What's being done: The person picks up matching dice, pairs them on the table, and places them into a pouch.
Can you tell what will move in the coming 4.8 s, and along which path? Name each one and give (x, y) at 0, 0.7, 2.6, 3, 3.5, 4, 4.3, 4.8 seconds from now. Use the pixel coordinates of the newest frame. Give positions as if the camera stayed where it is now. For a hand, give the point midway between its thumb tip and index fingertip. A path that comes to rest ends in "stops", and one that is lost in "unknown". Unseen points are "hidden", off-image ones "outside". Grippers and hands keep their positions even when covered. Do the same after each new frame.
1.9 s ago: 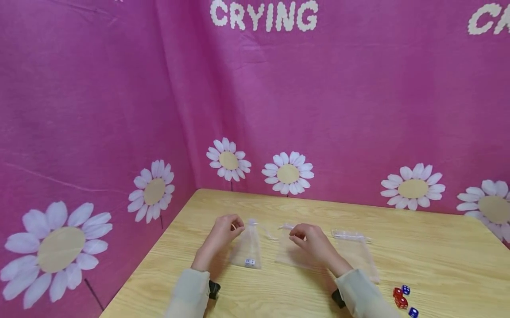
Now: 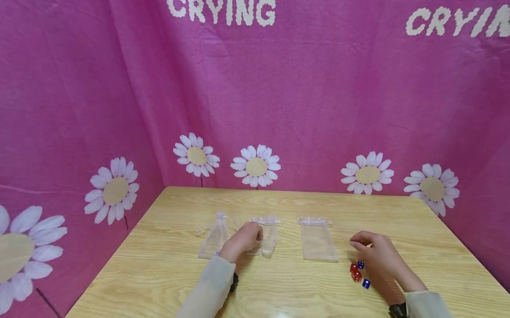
blue die: (360, 264) (360, 264) (322, 253) (298, 253) (287, 270) (283, 283) stops
right hand: (348, 239) (357, 259) (321, 248) (297, 249) (286, 266) (281, 281) (282, 283) (294, 274)

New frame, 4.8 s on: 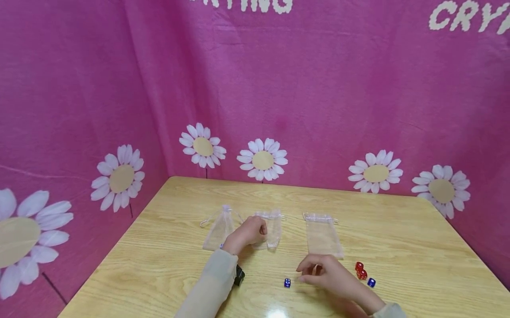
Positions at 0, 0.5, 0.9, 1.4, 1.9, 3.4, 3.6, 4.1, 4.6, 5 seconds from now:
blue die: (371, 282) (371, 282) (371, 282) (372, 282) (375, 276) (307, 270) (303, 274) (298, 283) stops
right hand: (300, 271) (349, 266) (368, 267) (367, 278) (369, 271) (307, 266) (302, 271) (297, 280) (300, 272) (300, 266)

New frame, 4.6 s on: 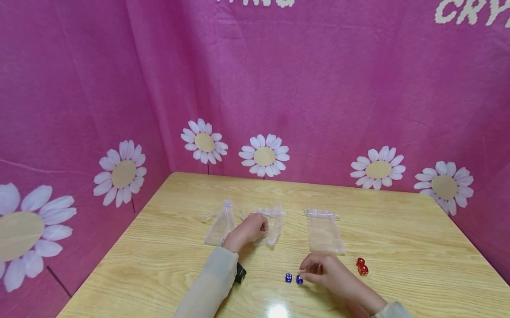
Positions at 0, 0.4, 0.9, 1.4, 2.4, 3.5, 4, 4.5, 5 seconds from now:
sheer drawstring pouch: (270, 226) (272, 231) (274, 235) (276, 235) (279, 230) (279, 241) stops
right hand: (301, 268) (301, 262) (297, 251) (292, 234) (286, 221) (289, 228) (294, 231) (292, 239) (298, 234)

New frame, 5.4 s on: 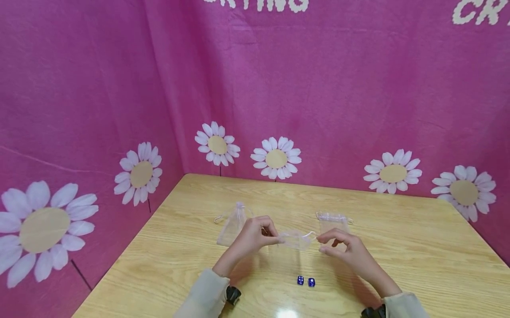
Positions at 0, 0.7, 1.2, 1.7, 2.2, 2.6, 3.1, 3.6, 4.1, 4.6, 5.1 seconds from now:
blue die: (312, 282) (312, 282) (312, 281) (324, 255) (316, 252) (305, 247) (300, 252) (296, 247) (283, 245) stops
right hand: (319, 240) (308, 274) (309, 278) (323, 253) (318, 249) (306, 245) (303, 243) (313, 242) (316, 246) (312, 256) (300, 274)

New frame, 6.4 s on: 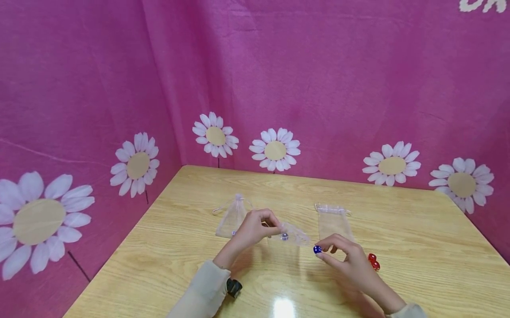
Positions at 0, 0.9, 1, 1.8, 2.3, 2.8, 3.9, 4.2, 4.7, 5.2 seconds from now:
blue die: (317, 249) (305, 236) (305, 234) (293, 247) (296, 251) (296, 252) (301, 253) (304, 244) (299, 244) (290, 245)
blue die: (284, 237) (284, 239) (284, 239) (280, 247) (282, 251) (283, 250) (288, 249) (291, 239) (287, 238) (277, 243)
left hand: (284, 226) (286, 230) (287, 232) (285, 228) (286, 228) (280, 225) (268, 215) (264, 213) (260, 213) (254, 208)
right hand: (316, 247) (306, 235) (305, 233) (318, 232) (311, 239) (312, 233) (331, 220) (337, 219) (341, 218) (329, 209)

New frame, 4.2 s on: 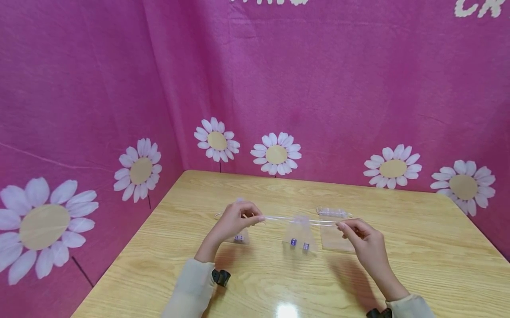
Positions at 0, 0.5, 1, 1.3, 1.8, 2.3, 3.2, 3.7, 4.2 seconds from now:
blue die: (306, 246) (301, 247) (292, 248) (290, 245) (290, 245) (290, 245) hidden hidden hidden
blue die: (293, 242) (289, 241) (279, 246) (277, 245) (278, 244) (278, 244) hidden hidden hidden
sheer drawstring pouch: (300, 235) (296, 236) (287, 234) (285, 228) stops
left hand: (266, 217) (261, 216) (256, 212) (256, 206) (261, 205) (279, 210) (335, 229) (330, 234) (330, 234)
right hand: (338, 221) (342, 220) (330, 211) (323, 207) (321, 210) (339, 217) (373, 237) (378, 245) (379, 262)

